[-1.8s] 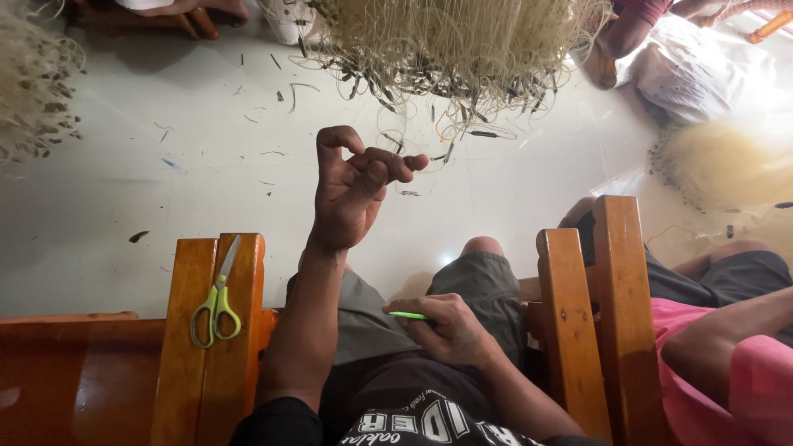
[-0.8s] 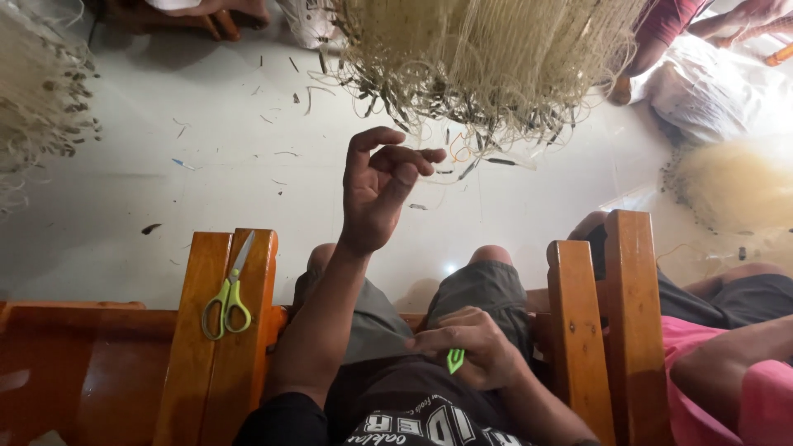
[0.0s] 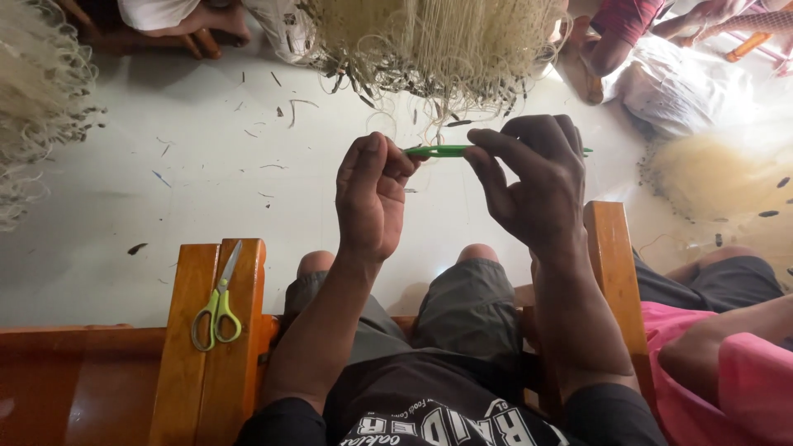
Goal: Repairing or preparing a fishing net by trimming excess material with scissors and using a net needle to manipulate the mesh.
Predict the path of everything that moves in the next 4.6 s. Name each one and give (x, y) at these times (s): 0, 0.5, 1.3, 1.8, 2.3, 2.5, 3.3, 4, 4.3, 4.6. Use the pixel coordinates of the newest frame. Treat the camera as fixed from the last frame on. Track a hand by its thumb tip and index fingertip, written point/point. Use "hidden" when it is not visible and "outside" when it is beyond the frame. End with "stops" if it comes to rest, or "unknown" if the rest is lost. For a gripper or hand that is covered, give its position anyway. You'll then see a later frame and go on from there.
green net needle: (493, 151) (407, 143) (488, 266) (439, 273) (443, 269) (422, 284) (506, 141) (327, 352) (369, 414) (463, 175)
translucent fishing net with sinkers: (436, 47) (440, 43) (458, 56) (449, 60) (442, 65) (431, 59) (433, 50) (447, 50) (447, 55) (445, 59)
left hand: (374, 140)/(392, 156) (432, 131)/(434, 135) (406, 102)/(419, 120) (454, 120)/(469, 101) (381, 157)/(390, 150) (396, 168)/(392, 157) (433, 172)/(403, 144) (436, 169)/(410, 137) (394, 156)/(376, 125) (389, 196)/(385, 138)
right hand: (467, 146)/(471, 136) (430, 135)/(425, 115) (475, 276)/(465, 291) (425, 276)/(430, 294) (431, 272)/(433, 294) (409, 287)/(413, 306) (509, 142)/(514, 126) (359, 310)/(351, 302) (397, 396)/(370, 388) (473, 187)/(466, 176)

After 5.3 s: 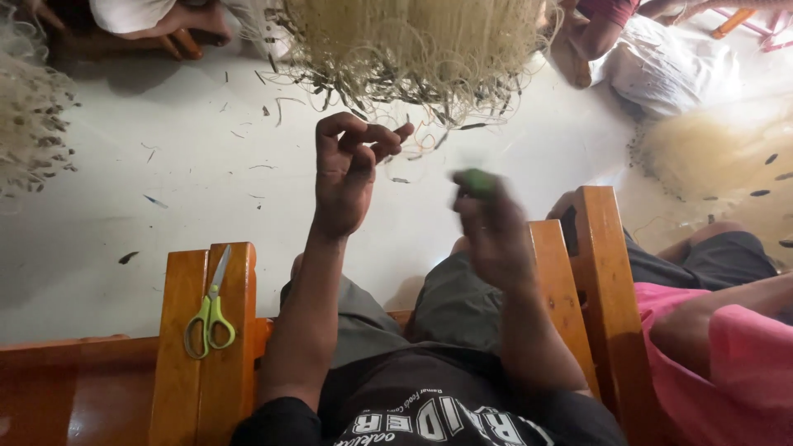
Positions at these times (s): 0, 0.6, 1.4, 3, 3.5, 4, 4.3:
green net needle: (477, 185) (399, 285) (445, 331) (409, 178) (543, 212) (430, 265) (456, 244)
left hand: (360, 155)/(363, 128) (376, 150)/(368, 128) (385, 156)/(382, 149) (429, 137)/(435, 140) (398, 95)/(409, 112) (410, 106)/(457, 114) (404, 102)/(416, 91)
right hand: (473, 214)/(460, 206) (396, 282)/(380, 267) (417, 321)/(400, 319) (431, 160)/(424, 146) (530, 225)/(531, 215) (420, 272)/(411, 267) (446, 251)/(434, 242)

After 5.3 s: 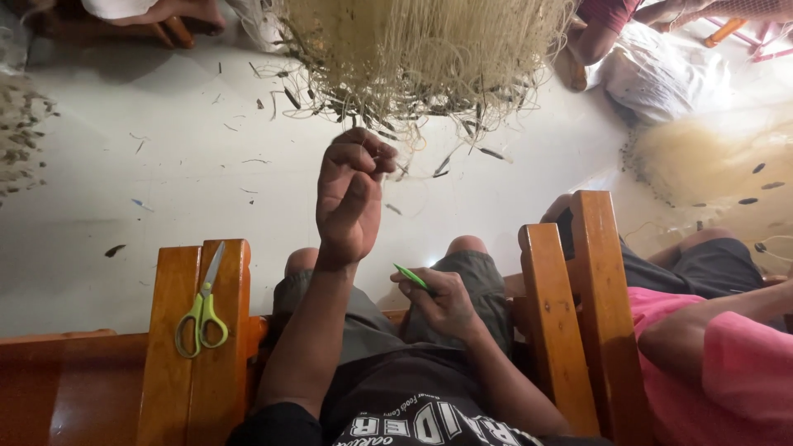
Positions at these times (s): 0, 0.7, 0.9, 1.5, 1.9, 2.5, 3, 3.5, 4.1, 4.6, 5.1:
green net needle: (415, 279) (416, 277) (417, 276) (414, 269) (410, 292) (440, 182) (482, 126) (489, 117) (416, 287) (450, 131) (356, 332)
translucent fishing net with sinkers: (424, 62) (422, 48) (420, 47) (427, 50) (445, 61) (440, 74) (419, 64) (413, 58) (408, 58) (420, 54) (431, 53)
left hand: (361, 178)/(361, 169) (343, 174)/(331, 162) (368, 165)/(339, 157) (411, 176)/(356, 165) (406, 191)/(359, 180) (379, 188)/(322, 201) (368, 187)/(325, 189) (402, 185)/(354, 177) (400, 168)/(362, 158) (413, 191)/(363, 168) (416, 181)/(377, 155)
right hand: (402, 285)/(393, 279) (403, 287)/(393, 279) (405, 286)/(394, 279) (401, 280)/(391, 272) (399, 294)/(390, 288) (424, 196)/(400, 166) (419, 147)/(419, 154) (441, 135)/(438, 129) (407, 301)/(393, 276) (443, 133)/(459, 121) (373, 309)/(345, 303)

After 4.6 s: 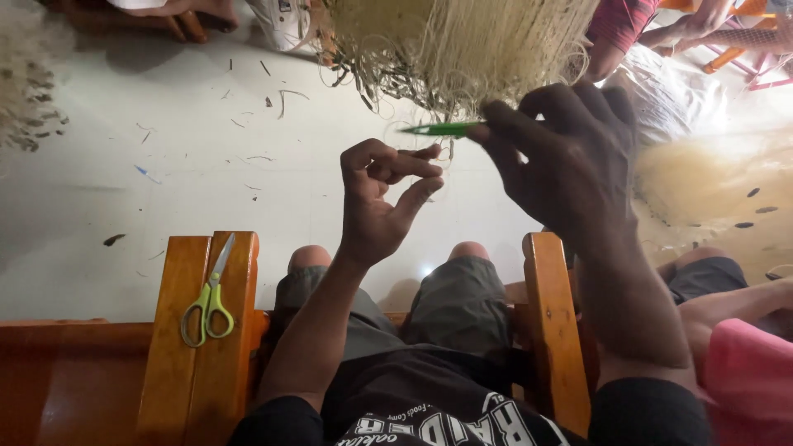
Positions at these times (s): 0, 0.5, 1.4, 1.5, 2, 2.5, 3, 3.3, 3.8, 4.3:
green net needle: (477, 129) (378, 319) (426, 181) (453, 201) (415, 220) (429, 303) (429, 300) (425, 302) (416, 305) (430, 306)
translucent fishing net with sinkers: (456, 52) (462, 54) (449, 48) (444, 45) (438, 49) (447, 58) (458, 70) (464, 73) (462, 68) (447, 61)
left hand: (437, 185)/(393, 159) (438, 177)/(403, 149) (390, 173)/(382, 152) (402, 166)/(388, 152) (400, 167)/(383, 145) (388, 163)/(377, 150) (388, 171)/(382, 161) (391, 180)/(390, 172) (393, 187)/(394, 178) (394, 192)/(395, 181)
right hand: (471, 130)/(487, 119) (395, 296)/(369, 289) (434, 182)/(434, 145) (437, 191)/(430, 164) (412, 225)/(401, 207) (398, 267)/(385, 258) (397, 277)/(383, 268) (393, 284)/(377, 276) (387, 290)/(372, 282) (396, 295)/(381, 292)

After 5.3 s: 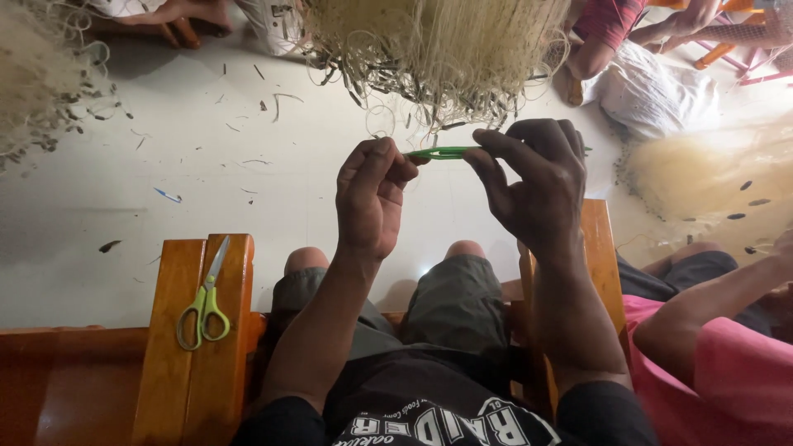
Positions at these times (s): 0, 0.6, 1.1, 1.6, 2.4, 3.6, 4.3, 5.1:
green net needle: (483, 152) (534, 262) (470, 246) (451, 239) (432, 252) (440, 154) (380, 425) (408, 183)
translucent fishing net with sinkers: (436, 55) (455, 49) (460, 53) (437, 32) (441, 42) (462, 45) (440, 50) (432, 49)
left hand: (383, 144)/(391, 158) (419, 127)/(426, 139) (399, 125)/(412, 142) (434, 108)/(453, 96) (343, 145)/(348, 142) (420, 191)/(374, 158) (388, 166)/(348, 133) (395, 185)/(374, 153)
right hand: (466, 147)/(474, 133) (589, 250)/(576, 227) (454, 258)/(445, 242) (434, 246)/(421, 236) (417, 261)/(404, 251) (443, 159)/(460, 129) (383, 406)/(354, 393) (420, 182)/(417, 158)

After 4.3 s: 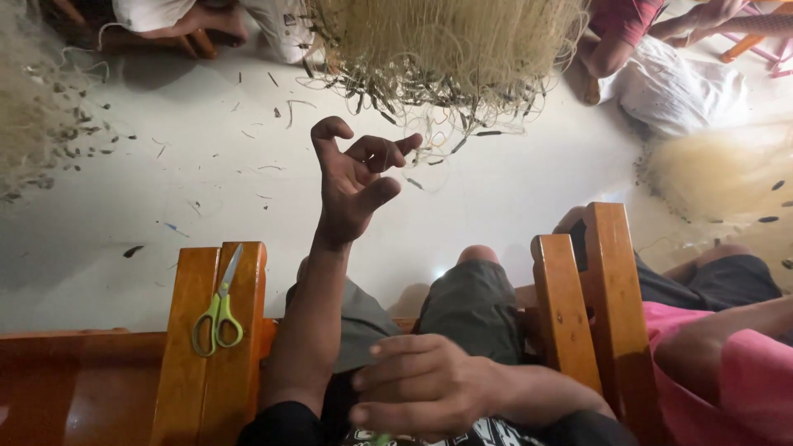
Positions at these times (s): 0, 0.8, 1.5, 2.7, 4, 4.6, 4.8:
green net needle: (384, 437) (414, 191) (429, 268) (428, 295) (490, 160) (642, 286) (582, 188)
translucent fishing net with sinkers: (446, 55) (438, 55) (450, 61) (453, 74) (438, 64) (462, 57) (466, 58)
left hand: (395, 173)/(354, 141) (401, 192)/(380, 160) (413, 168)/(381, 151) (401, 186)/(381, 162) (385, 153)/(405, 167) (451, 131)/(459, 144) (439, 129)/(453, 145)
right hand: (387, 417)/(359, 404) (426, 189)/(423, 166) (407, 252)/(394, 234) (409, 287)/(394, 279) (468, 156)/(470, 144) (577, 260)/(567, 236) (579, 217)/(576, 189)

